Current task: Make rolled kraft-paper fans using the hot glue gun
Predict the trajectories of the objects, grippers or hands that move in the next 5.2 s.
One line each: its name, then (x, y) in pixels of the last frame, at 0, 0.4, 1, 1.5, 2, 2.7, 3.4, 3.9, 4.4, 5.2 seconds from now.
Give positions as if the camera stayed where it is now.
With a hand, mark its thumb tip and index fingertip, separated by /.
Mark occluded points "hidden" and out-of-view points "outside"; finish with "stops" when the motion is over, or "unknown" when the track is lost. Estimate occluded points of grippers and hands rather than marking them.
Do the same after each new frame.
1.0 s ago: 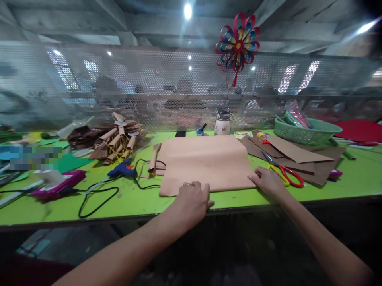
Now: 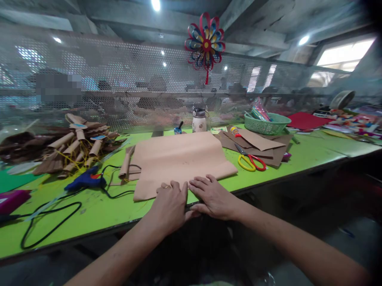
left hand: (200, 209)/(185, 187) (195, 211)/(185, 184) (192, 210)/(185, 183) (197, 213)/(186, 186) (166, 231)/(160, 197) (150, 224)/(147, 199) (137, 183)/(141, 181) (172, 165)/(174, 162) (175, 166)/(176, 162) (175, 175)/(178, 170)
right hand: (192, 209)/(187, 187) (213, 199)/(209, 180) (233, 192)/(231, 175) (205, 208)/(199, 190) (210, 206)/(204, 190) (214, 202)/(207, 188) (206, 194)/(208, 193) (182, 165)/(179, 170) (180, 166)/(176, 173) (187, 169)/(187, 176)

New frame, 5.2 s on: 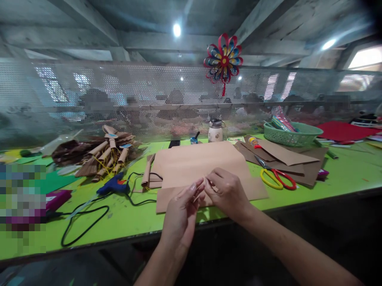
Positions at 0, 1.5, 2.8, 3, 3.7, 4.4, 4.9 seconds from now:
red and black utility knife: (257, 147) (257, 147) hidden hidden hidden (293, 192) (298, 203)
left hand: (197, 186)/(199, 181) (224, 190)/(222, 193) (217, 201)/(224, 191) (216, 200)/(224, 190) (227, 196)/(229, 188) (227, 195)/(230, 195) (235, 201)/(238, 204)
right hand: (208, 181)/(209, 189) (278, 176)/(277, 176) (251, 145)/(252, 142) (252, 146)/(252, 143) unknown

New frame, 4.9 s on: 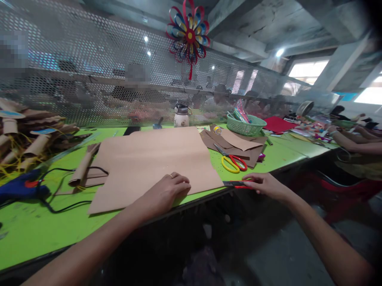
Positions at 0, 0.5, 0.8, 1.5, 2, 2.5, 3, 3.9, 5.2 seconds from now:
red and black utility knife: (241, 184) (242, 186) (246, 191) (242, 194) (241, 198) (241, 196) (237, 201) (233, 204) (212, 205)
left hand: (188, 191)/(192, 193) (190, 195)/(197, 191) (190, 192)/(197, 191) (188, 186)/(196, 182) (188, 187)/(196, 185) (190, 189)/(195, 186) (190, 189)/(195, 185) (189, 188)/(194, 186) (189, 188)/(196, 182)
right hand: (246, 183)/(242, 182) (245, 192)/(237, 182) (250, 198)/(242, 187) (249, 200)/(241, 189) (247, 203)/(240, 191) (245, 203)/(240, 191) (240, 205)/(235, 194) (238, 209)/(232, 197) (218, 209)/(213, 197)

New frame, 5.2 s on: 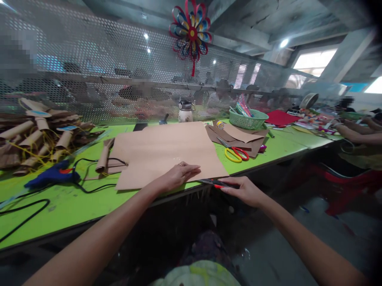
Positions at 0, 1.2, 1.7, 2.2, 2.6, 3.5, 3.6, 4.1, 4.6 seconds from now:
large kraft paper sheet: (173, 153) (180, 154) (178, 155) (178, 156) (177, 156) (181, 157) stops
red and black utility knife: (217, 184) (226, 189) (227, 191) (209, 194) (202, 196) (212, 193) (211, 193) (201, 196) (192, 201)
left hand: (196, 173)/(202, 169) (182, 186)/(187, 186) (182, 186)/(187, 186) (182, 186)/(187, 185) (182, 185)/(186, 185) (162, 184)/(166, 184) (160, 185)/(165, 185) stops
right hand: (222, 190)/(217, 181) (231, 195)/(223, 185) (233, 198)/(225, 188) (214, 200)/(207, 190) (206, 204)/(199, 193) (217, 199)/(209, 190) (215, 199)/(208, 190) (206, 202)/(199, 191) (197, 207)/(191, 196)

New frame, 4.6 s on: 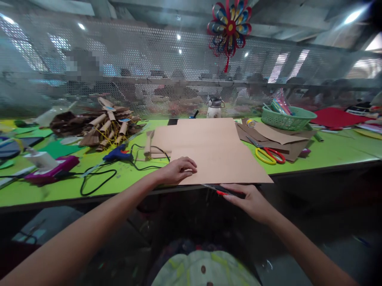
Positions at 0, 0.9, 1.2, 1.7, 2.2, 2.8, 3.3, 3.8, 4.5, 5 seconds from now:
large kraft paper sheet: (212, 151) (212, 152) (213, 152) (212, 153) (213, 154) (211, 155) (211, 152) (198, 154) stops
red and black utility knife: (221, 191) (210, 192) (225, 192) (223, 193) (213, 195) (187, 203) (244, 155) (243, 131) (240, 133) (240, 133)
left hand: (193, 173)/(197, 174) (196, 173)/(199, 174) (205, 175)/(206, 179) (182, 180)/(187, 178) (183, 179)/(187, 179) (183, 180)/(187, 179) (191, 178)/(190, 176) (192, 178)/(194, 167) (188, 164)/(188, 160) (192, 137)/(197, 143)
right hand: (226, 197)/(219, 186) (215, 198)/(209, 187) (230, 198)/(222, 189) (228, 199)/(221, 189) (218, 202)/(211, 191) (193, 211)/(187, 198) (250, 166)/(246, 157) (241, 135)/(241, 135) (247, 181)/(233, 177) (234, 124)/(225, 131)

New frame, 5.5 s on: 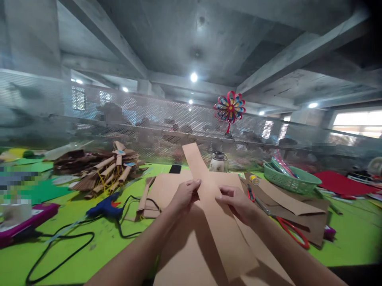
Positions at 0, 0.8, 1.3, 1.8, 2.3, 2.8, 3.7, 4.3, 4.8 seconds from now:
kraft paper strip: (214, 205) (207, 181) (197, 191) (197, 194) (199, 194) (199, 194) (208, 205) (205, 189) (205, 188)
right hand: (217, 198)/(208, 191) (209, 202)/(202, 204) (206, 206)/(206, 210) (206, 209)/(207, 211) (208, 202)/(203, 205) (208, 202)/(202, 206) (221, 211)/(225, 215) (221, 193)/(221, 197) (223, 184)/(226, 192)

